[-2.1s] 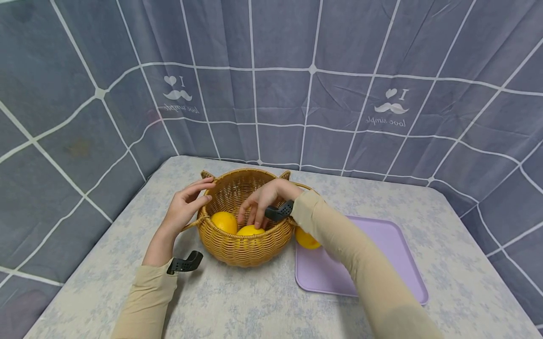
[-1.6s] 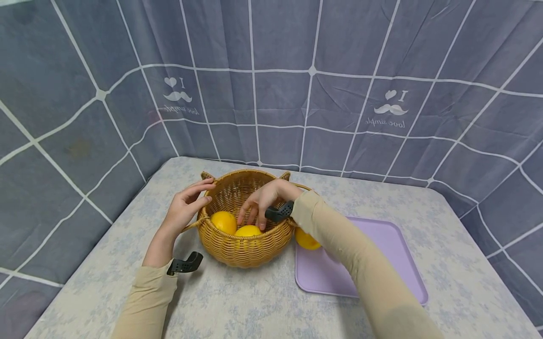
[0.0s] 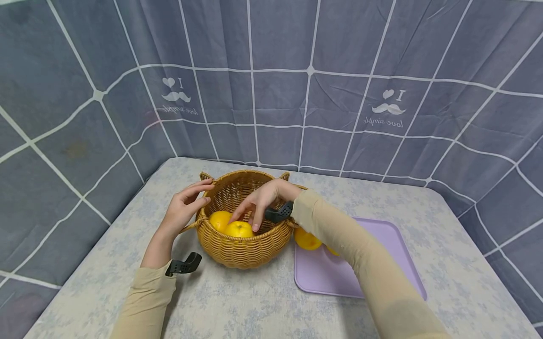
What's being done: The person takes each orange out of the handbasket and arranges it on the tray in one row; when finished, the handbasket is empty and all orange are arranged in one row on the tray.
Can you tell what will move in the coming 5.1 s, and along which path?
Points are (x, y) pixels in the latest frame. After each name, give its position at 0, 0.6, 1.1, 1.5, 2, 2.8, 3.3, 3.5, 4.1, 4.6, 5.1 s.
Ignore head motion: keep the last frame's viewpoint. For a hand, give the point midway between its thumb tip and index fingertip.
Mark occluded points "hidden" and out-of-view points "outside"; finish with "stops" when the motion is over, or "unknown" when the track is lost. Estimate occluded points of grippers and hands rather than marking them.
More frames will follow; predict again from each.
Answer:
orange: (239, 231) (240, 230) (239, 229) (240, 228) (242, 227) (245, 224) (242, 218) (240, 211) (258, 189) (298, 185) (334, 196)
right hand: (238, 226) (236, 226) (236, 226) (238, 225) (236, 224) (238, 222) (235, 216) (233, 207) (249, 185) (291, 180) (327, 189)

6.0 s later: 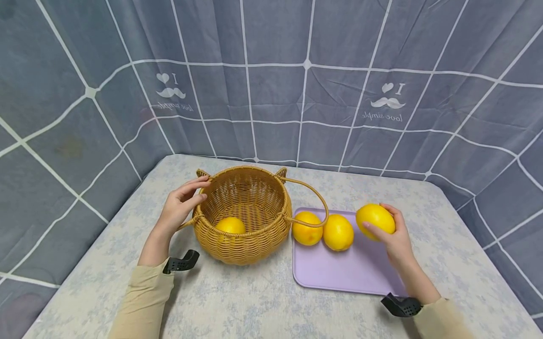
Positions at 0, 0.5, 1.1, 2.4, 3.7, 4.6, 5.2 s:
orange: (375, 221) (374, 232) (372, 235) stops
right hand: (371, 213) (372, 223) (369, 226) (369, 222) (372, 221) (376, 220) (378, 193)

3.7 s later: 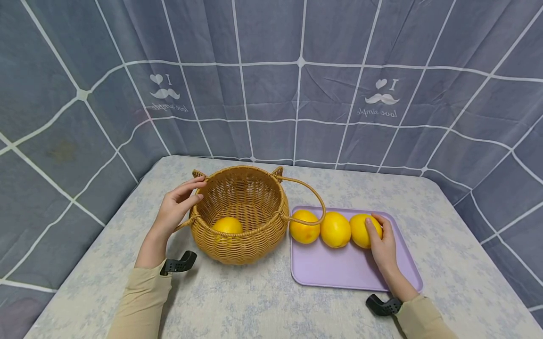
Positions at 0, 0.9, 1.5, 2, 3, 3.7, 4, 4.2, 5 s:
right hand: (369, 217) (373, 216) (374, 189) (325, 170) (239, 181) (212, 195) (210, 202) (211, 208) (217, 224)

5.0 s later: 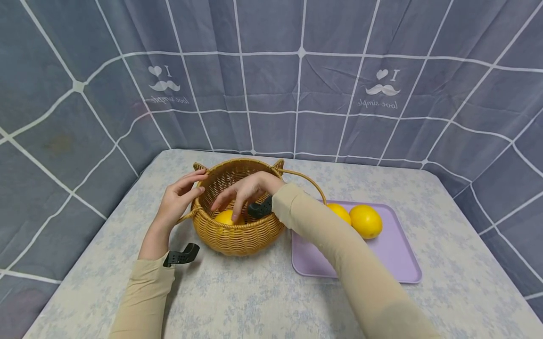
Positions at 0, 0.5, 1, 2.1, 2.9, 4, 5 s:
orange: (228, 218) (229, 220) (228, 219) (227, 216) (229, 215) (252, 192) (345, 185)
right hand: (218, 216) (222, 218) (224, 221) (220, 220) (220, 218) (247, 188) (346, 184)

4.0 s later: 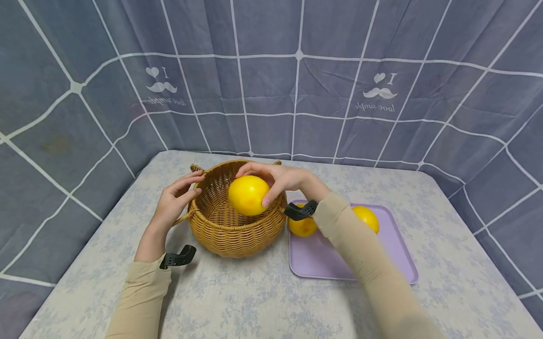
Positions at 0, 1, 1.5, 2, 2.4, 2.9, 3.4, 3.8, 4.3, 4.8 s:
orange: (249, 195) (342, 188) (379, 201) (400, 214) (404, 222) (398, 225) (396, 226) stops
right hand: (245, 191) (343, 187) (381, 200) (402, 214) (406, 220) (398, 223) (395, 224) (392, 226) (393, 225) (395, 218)

